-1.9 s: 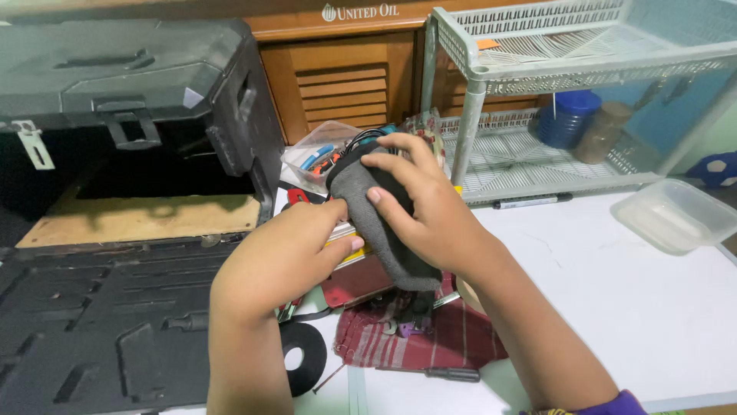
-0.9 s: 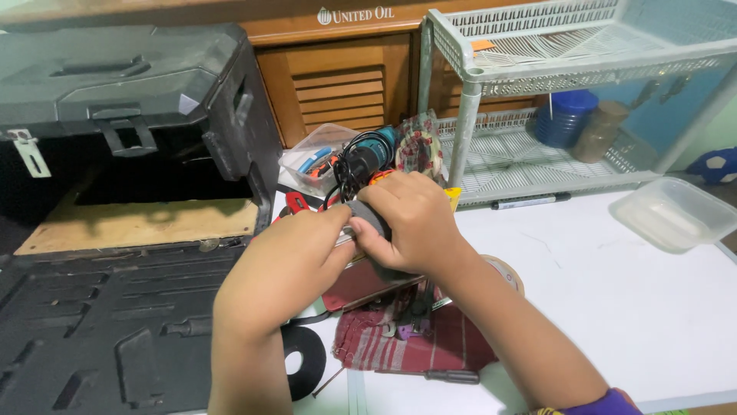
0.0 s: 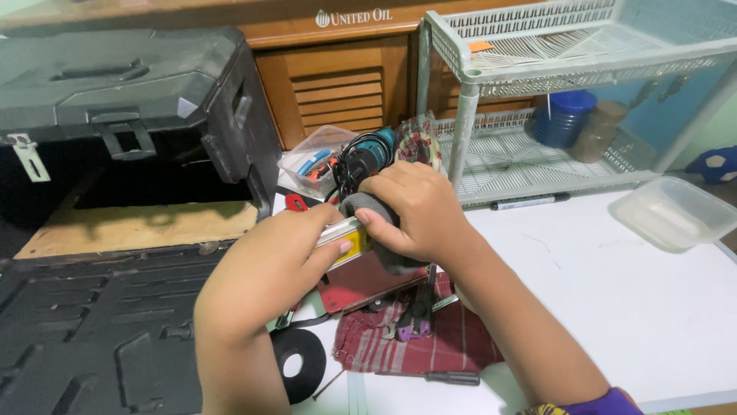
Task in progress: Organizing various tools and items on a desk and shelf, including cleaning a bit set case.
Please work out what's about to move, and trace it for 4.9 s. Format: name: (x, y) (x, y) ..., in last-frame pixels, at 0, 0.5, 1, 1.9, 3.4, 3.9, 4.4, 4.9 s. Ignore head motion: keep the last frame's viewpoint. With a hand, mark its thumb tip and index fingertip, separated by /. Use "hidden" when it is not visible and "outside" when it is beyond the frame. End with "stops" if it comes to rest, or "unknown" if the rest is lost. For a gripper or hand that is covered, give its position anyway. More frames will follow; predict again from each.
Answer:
grey cloth with black trim: (378, 214) (427, 236) (433, 236) (423, 240) (444, 224) (445, 226) (481, 219) (437, 351)
yellow spirit level: (354, 240) (354, 241) (360, 238) (352, 236) (368, 237) (375, 237) (379, 238) (386, 218)
left hand: (345, 244)/(331, 237) (329, 251)/(328, 239) (333, 253)/(334, 238) (340, 250)/(330, 241) (342, 249)/(340, 236) (361, 253)/(353, 228) (355, 250)/(351, 235) (345, 230)/(343, 220)
right hand: (359, 216)/(366, 194) (389, 201)/(388, 186) (393, 205)/(395, 187) (381, 208)/(389, 195) (449, 254)/(412, 180) (446, 259)/(414, 188) (483, 242)/(454, 191) (495, 209)/(471, 171)

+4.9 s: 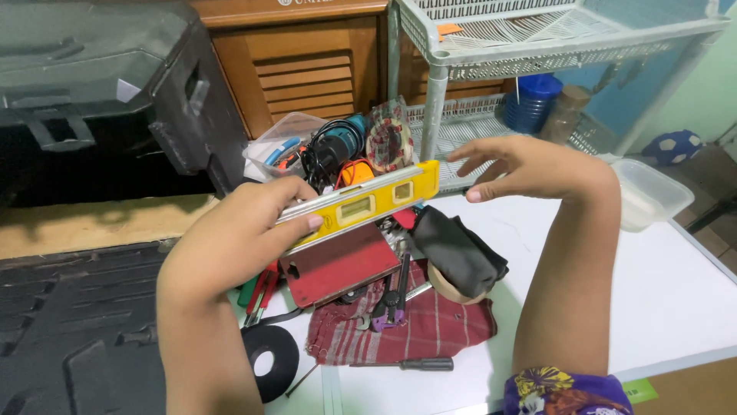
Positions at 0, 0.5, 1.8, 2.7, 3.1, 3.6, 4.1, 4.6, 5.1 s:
yellow spirit level: (349, 209) (415, 235) (391, 162) (346, 174) (354, 212) stops
tape roll in red-printed plastic wrapper: (389, 139) (389, 139) (389, 139) (389, 139) (389, 139) (342, 167) (322, 168) (311, 178) (314, 240)
left hand: (315, 222)/(313, 212) (372, 246)/(367, 231) (339, 257)/(331, 227) (316, 270)/(313, 244) (305, 245)/(306, 220) (320, 182)/(315, 165) (315, 171)/(313, 160) (314, 184)/(295, 146) (327, 232)/(315, 220)
right hand: (469, 197)/(445, 159) (438, 246)/(421, 226) (396, 160)/(394, 160) (354, 185)/(353, 162) (360, 249)/(368, 248) (333, 196)/(337, 193) (324, 199)/(325, 175) (325, 174)/(317, 140) (332, 217)/(324, 165)

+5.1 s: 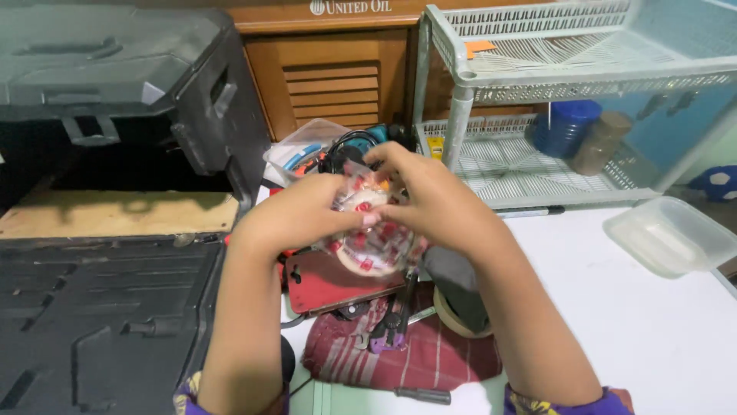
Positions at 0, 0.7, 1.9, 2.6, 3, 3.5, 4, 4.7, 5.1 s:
grey cloth with black trim: (458, 288) (460, 272) (457, 237) (433, 169) (418, 173) (386, 192) (397, 188) (396, 192) (367, 158)
tape roll in red-printed plastic wrapper: (372, 226) (360, 226) (355, 225) (353, 181) (353, 178) (343, 174) (353, 181) (355, 185) (331, 171)
left hand: (371, 223)/(356, 212) (369, 225)/(349, 207) (361, 221)/(339, 207) (352, 170)/(340, 164) (359, 159)/(339, 159) (354, 168)/(351, 164) (368, 163)/(353, 166) (369, 168)/(357, 172) (343, 154)/(336, 151)
right hand: (378, 208)/(375, 156) (434, 257)/(410, 227) (437, 217)/(426, 199) (439, 113)/(435, 92) (436, 113)/(428, 97) (392, 137)/(384, 124) (399, 132)/(404, 114) (401, 134)/(409, 134) (340, 193)/(359, 131)

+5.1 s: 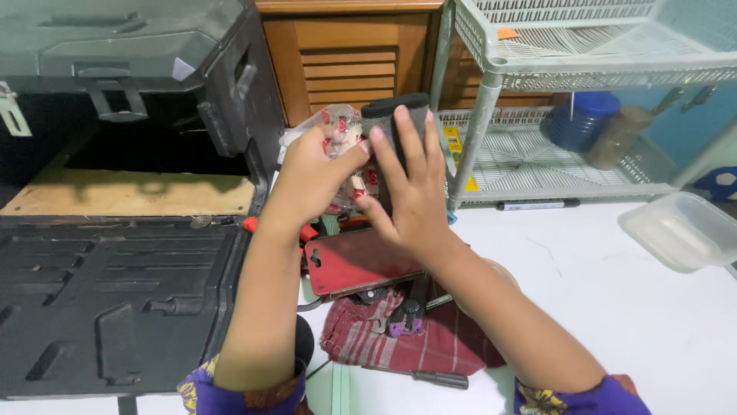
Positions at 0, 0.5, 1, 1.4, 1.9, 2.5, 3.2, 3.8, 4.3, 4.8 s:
grey cloth with black trim: (391, 156) (398, 156) (416, 155) (426, 179) (436, 185) (445, 199) (456, 167) (364, 202) (437, 156) (393, 179)
tape roll in red-printed plastic wrapper: (354, 167) (361, 164) (373, 169) (376, 195) (377, 204) (398, 212) (398, 195) (369, 152) (369, 188) (372, 212)
left hand: (364, 149)/(356, 145) (377, 153)/(367, 143) (383, 158)/(379, 141) (391, 185)/(388, 169) (387, 206)/(392, 175) (397, 191)/(379, 194) (374, 127)/(382, 143) (313, 103)/(336, 125) (336, 120)/(347, 144) (370, 130)/(380, 159)
right hand: (359, 190)/(383, 126) (382, 192)/(389, 127) (395, 159)/(428, 101) (399, 172)/(400, 119) (397, 209)/(404, 123) (425, 214)/(408, 141) (426, 170)/(437, 109) (366, 214)/(355, 166) (419, 142)/(438, 128) (378, 182)/(390, 132)

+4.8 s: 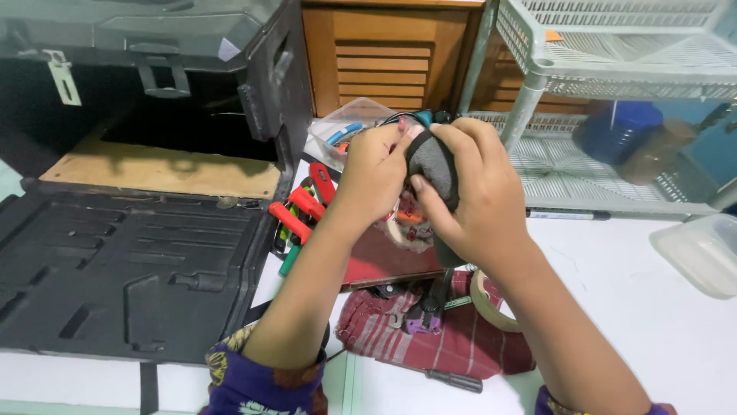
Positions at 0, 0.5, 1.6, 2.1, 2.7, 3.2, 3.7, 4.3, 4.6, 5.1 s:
grey cloth with black trim: (435, 179) (373, 178) (388, 171) (463, 144) (476, 179) (456, 167) (398, 208) (410, 221) stops
tape roll in red-printed plastic wrapper: (405, 210) (380, 132) (377, 128) (379, 138) (404, 172) (403, 136) (413, 127) (406, 184) stops
left hand: (412, 127)/(418, 157) (331, 85)/(359, 101) (325, 82)/(353, 92) (307, 78)/(335, 87) (357, 92)/(385, 110) (355, 98)/(362, 80) (364, 90)/(434, 101) (371, 162)/(420, 167) (368, 170)/(413, 173) (371, 170)/(415, 169)
right hand: (419, 181)/(439, 130) (373, 230)/(372, 145) (398, 208)/(380, 144) (449, 151)/(502, 91) (454, 180)/(433, 137) (414, 196)/(459, 125) (380, 239)/(392, 177) (398, 252)/(407, 206) (398, 253)/(402, 209) (404, 240)/(408, 207)

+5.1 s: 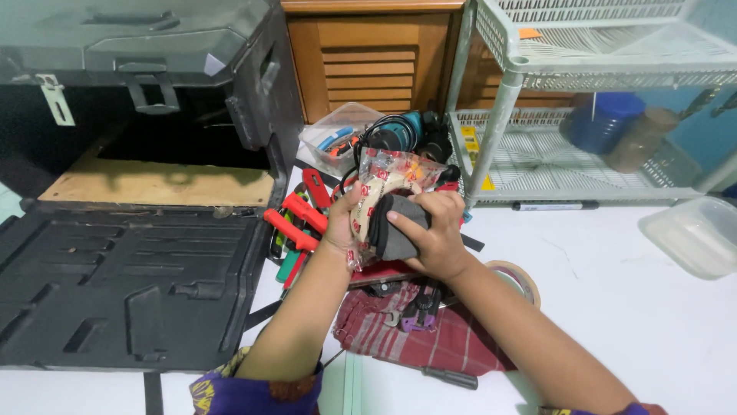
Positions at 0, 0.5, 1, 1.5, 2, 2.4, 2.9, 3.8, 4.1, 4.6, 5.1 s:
grey cloth with black trim: (398, 228) (389, 249) (397, 228) (431, 197) (379, 260) (384, 244) (395, 238) (433, 197) (429, 200) (383, 246) (430, 200)
tape roll in red-printed plastic wrapper: (389, 196) (390, 203) (386, 201) (386, 214) (388, 206) (374, 201) (397, 199) (391, 216) (390, 217) (383, 201) (391, 214)
left hand: (355, 181)/(399, 177) (354, 183)/(396, 182) (353, 181)/(399, 183) (364, 184)/(406, 180) (350, 180)/(395, 183) (330, 173)/(388, 166) (375, 191)/(411, 199) (373, 188)/(410, 183) (374, 188)/(412, 179) (344, 176)/(392, 177) (368, 182)/(413, 182)
right hand: (391, 247)/(392, 216) (387, 266)/(380, 233) (391, 252)/(387, 221) (419, 218)/(437, 178) (382, 276)/(366, 249) (387, 268)/(373, 235) (392, 252)/(398, 220) (423, 219)/(443, 179) (423, 222)/(439, 181) (387, 269)/(375, 236) (421, 227)/(429, 186)

